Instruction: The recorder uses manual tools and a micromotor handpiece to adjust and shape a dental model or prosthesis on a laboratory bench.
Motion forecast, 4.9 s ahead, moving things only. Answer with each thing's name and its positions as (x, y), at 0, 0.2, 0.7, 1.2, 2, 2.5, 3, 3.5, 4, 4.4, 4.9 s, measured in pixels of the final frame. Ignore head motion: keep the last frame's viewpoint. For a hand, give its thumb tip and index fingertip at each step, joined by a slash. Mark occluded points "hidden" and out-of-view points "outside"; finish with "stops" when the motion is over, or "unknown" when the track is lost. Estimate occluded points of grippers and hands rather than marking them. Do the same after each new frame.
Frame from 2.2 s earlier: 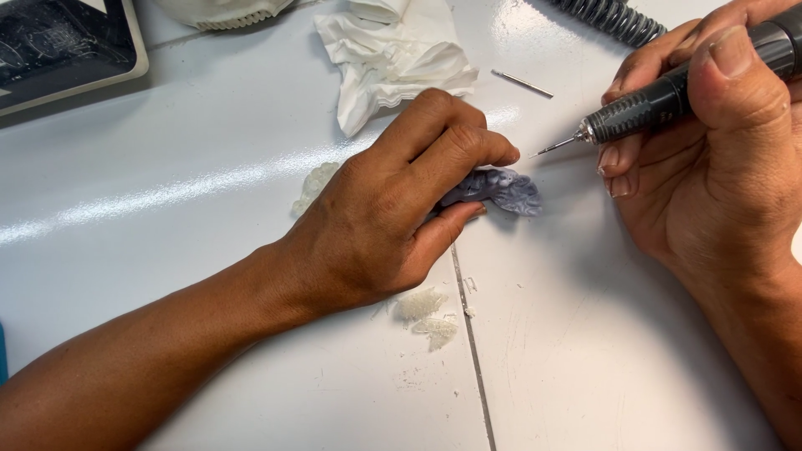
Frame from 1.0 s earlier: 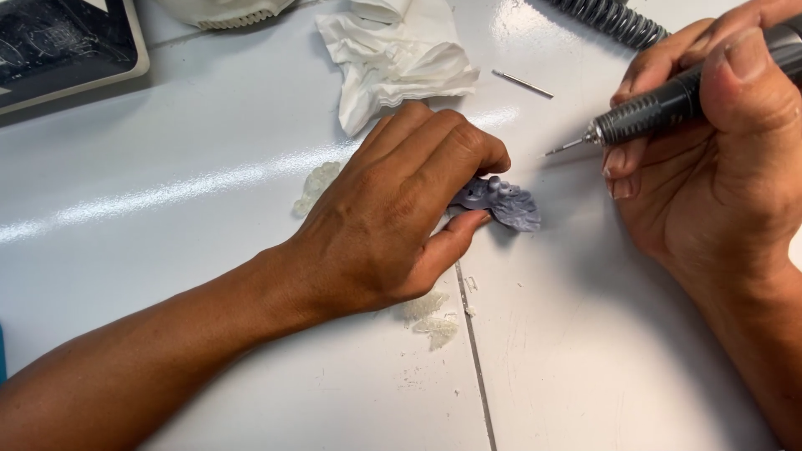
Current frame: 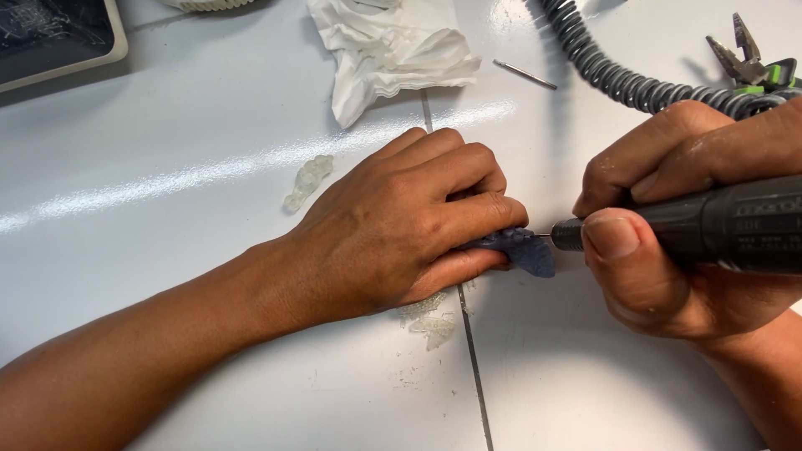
black micromotor handpiece: (714, 227) (705, 222) (695, 221) (690, 215) (693, 218) (699, 223) (700, 218) (719, 214) (714, 212) (706, 207) (702, 209)
right hand: (593, 202)/(656, 161) (584, 197)/(642, 164) (570, 202)/(637, 160) (562, 200)/(631, 158) (563, 199)/(635, 159) (569, 200)/(645, 162) (572, 200)/(639, 161) (581, 188)/(655, 166) (575, 188)/(653, 169) (565, 189)/(642, 166) (560, 188)/(634, 165)

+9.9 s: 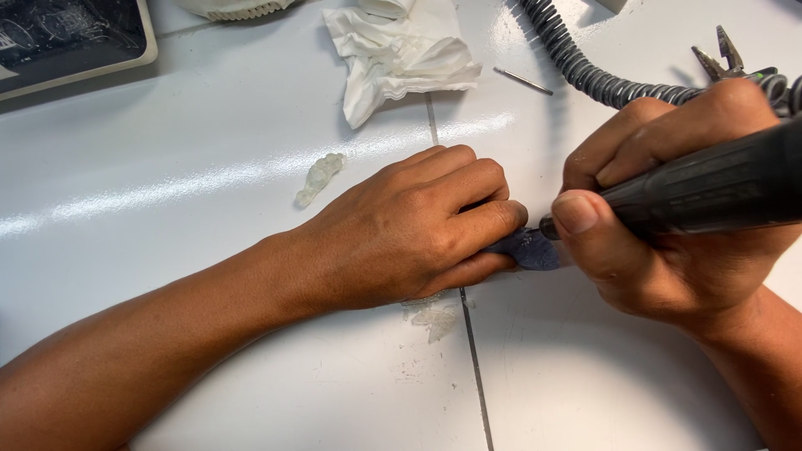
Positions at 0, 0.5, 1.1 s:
blue-gray dental model: (528, 249) (524, 223) (519, 144)
black micromotor handpiece: (684, 190) (717, 101) (709, 86)
left hand: (512, 280)/(504, 236) (507, 253)/(521, 211) (511, 204)/(509, 192)
right hand: (563, 188)/(631, 157) (683, 87)/(690, 94) (714, 43)/(701, 79)

